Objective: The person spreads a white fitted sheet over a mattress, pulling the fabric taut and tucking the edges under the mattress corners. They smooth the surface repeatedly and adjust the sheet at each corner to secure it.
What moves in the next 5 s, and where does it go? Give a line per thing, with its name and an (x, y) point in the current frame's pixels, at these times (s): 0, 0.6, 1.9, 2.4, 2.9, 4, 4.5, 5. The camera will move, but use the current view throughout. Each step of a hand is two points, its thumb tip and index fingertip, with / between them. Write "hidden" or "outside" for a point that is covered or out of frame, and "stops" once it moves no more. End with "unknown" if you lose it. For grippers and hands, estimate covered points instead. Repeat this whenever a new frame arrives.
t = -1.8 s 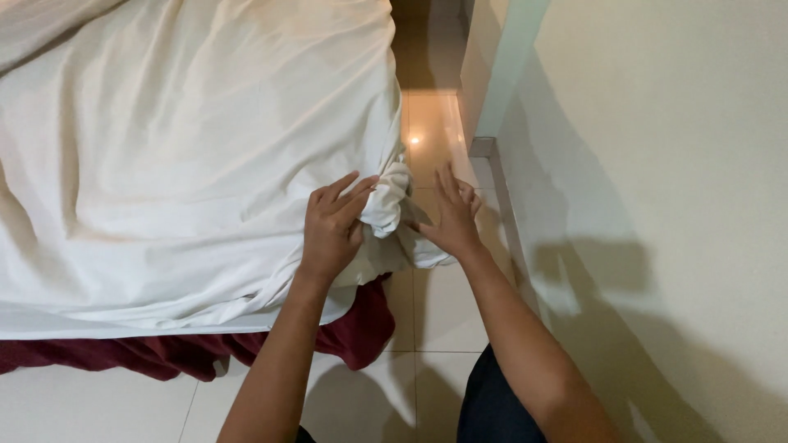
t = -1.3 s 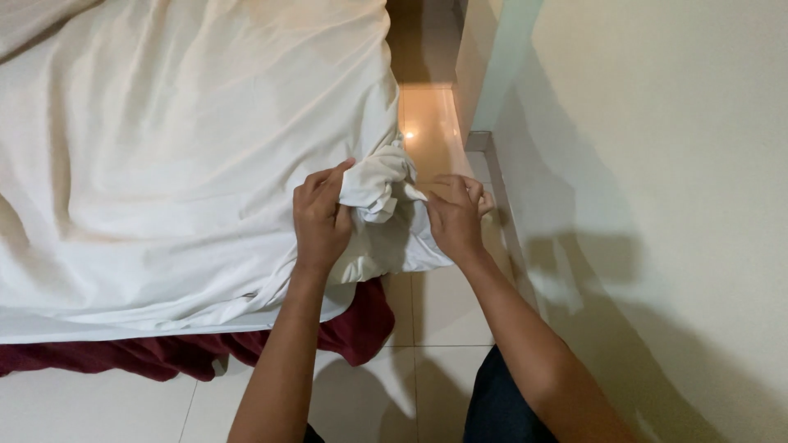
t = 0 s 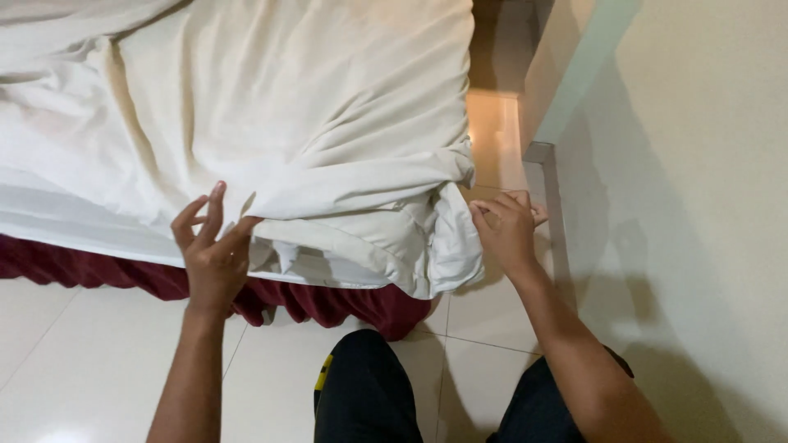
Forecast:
white bed sheet: (271, 129) (271, 134) (265, 159) (260, 159) (271, 162) (276, 153) (278, 132) (281, 133)
left hand: (249, 222)/(257, 217) (351, 262)/(345, 234) (263, 267)/(270, 239) (253, 265)/(261, 241) (324, 281)/(303, 258) (320, 171)/(321, 174) (315, 184)/(320, 170) (422, 273)/(430, 211)
right hand: (471, 209)/(474, 206) (397, 237)/(395, 199) (447, 232)/(433, 210) (466, 247)/(450, 229) (448, 250)/(433, 228) (451, 226)/(451, 211) (442, 220)/(439, 211) (426, 223)/(425, 214)

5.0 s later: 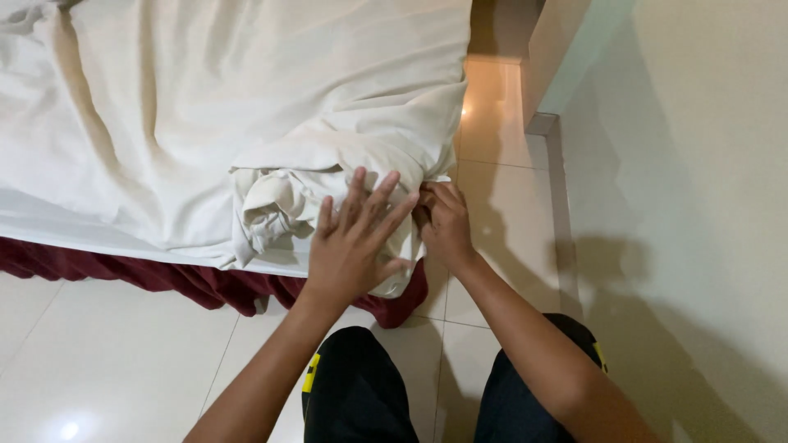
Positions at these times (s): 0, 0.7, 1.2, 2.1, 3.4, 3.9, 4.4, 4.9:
white bed sheet: (259, 117) (238, 114) (239, 106) (213, 120) (174, 94) (180, 88) (177, 80) (181, 78)
left hand: (413, 258)/(418, 195) (294, 147)/(306, 106) (298, 160)/(281, 110) (284, 157)/(260, 104) (285, 162)/(270, 108) (287, 156)/(263, 104) stops
right hand: (416, 206)/(414, 196) (416, 200)/(423, 176) (413, 181)/(433, 153) (436, 156)/(431, 143) (417, 181)/(409, 168) (413, 123)/(419, 122) (382, 152)/(396, 122) (416, 152)/(394, 126)

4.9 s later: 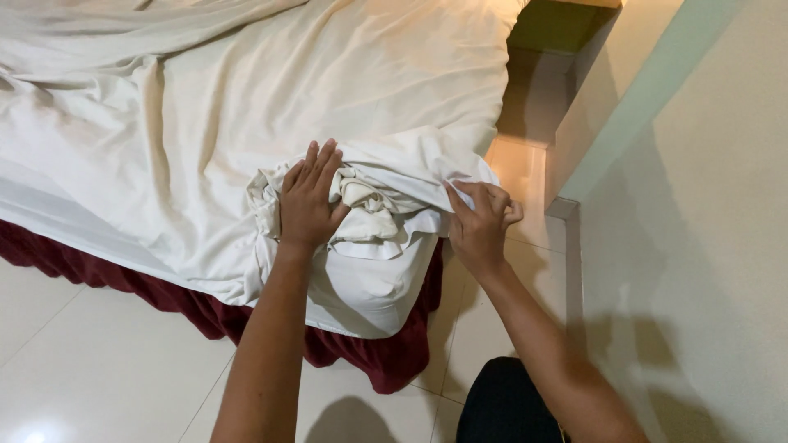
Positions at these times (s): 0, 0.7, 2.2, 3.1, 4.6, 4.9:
white bed sheet: (283, 117) (286, 112) (251, 106) (245, 116) (212, 119) (222, 122)
left hand: (351, 194)/(338, 151) (343, 197)/(336, 150) (338, 198)/(336, 171) (335, 213)/(345, 182) (292, 198)/(279, 158) (300, 201)/(281, 162)
right hand: (459, 212)/(444, 186) (422, 241)/(421, 231) (390, 199)/(378, 165) (355, 244)/(351, 213) (363, 176)/(367, 171) (340, 195)/(343, 194)

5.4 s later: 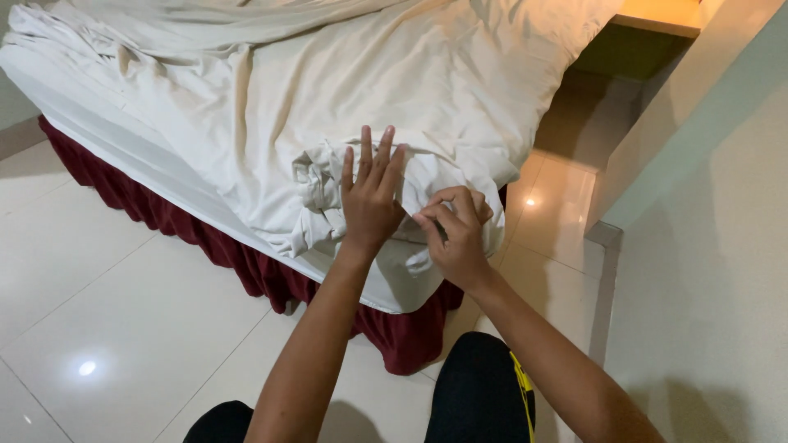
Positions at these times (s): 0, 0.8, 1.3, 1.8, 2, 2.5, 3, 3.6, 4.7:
white bed sheet: (339, 105) (345, 118) (317, 170) (304, 189) (304, 189) (313, 196) (343, 197) (352, 207) (320, 174)
left hand: (399, 169)/(401, 146) (198, 256)/(178, 237) (274, 362)/(282, 330) (307, 354)/(269, 302) (333, 310)/(289, 261) (353, 337)/(367, 309) (402, 331)/(412, 295) (478, 370)/(492, 345) (344, 259)/(350, 233)
right hand: (415, 219)/(421, 220) (372, 259)/(377, 234) (346, 335)/(336, 304) (342, 411)/(332, 380) (339, 314)/(329, 256) (404, 324)/(399, 297) (448, 324)/(436, 300) (535, 363)/(520, 332) (373, 280)/(374, 243)

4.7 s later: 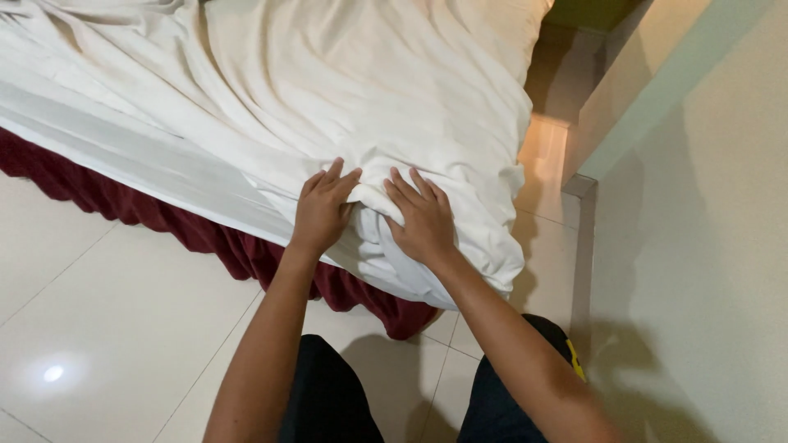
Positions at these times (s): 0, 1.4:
white bed sheet: (326, 105) (349, 71)
left hand: (354, 200)/(360, 172) (288, 213)/(303, 184)
right hand: (387, 220)/(386, 182) (403, 257)/(376, 217)

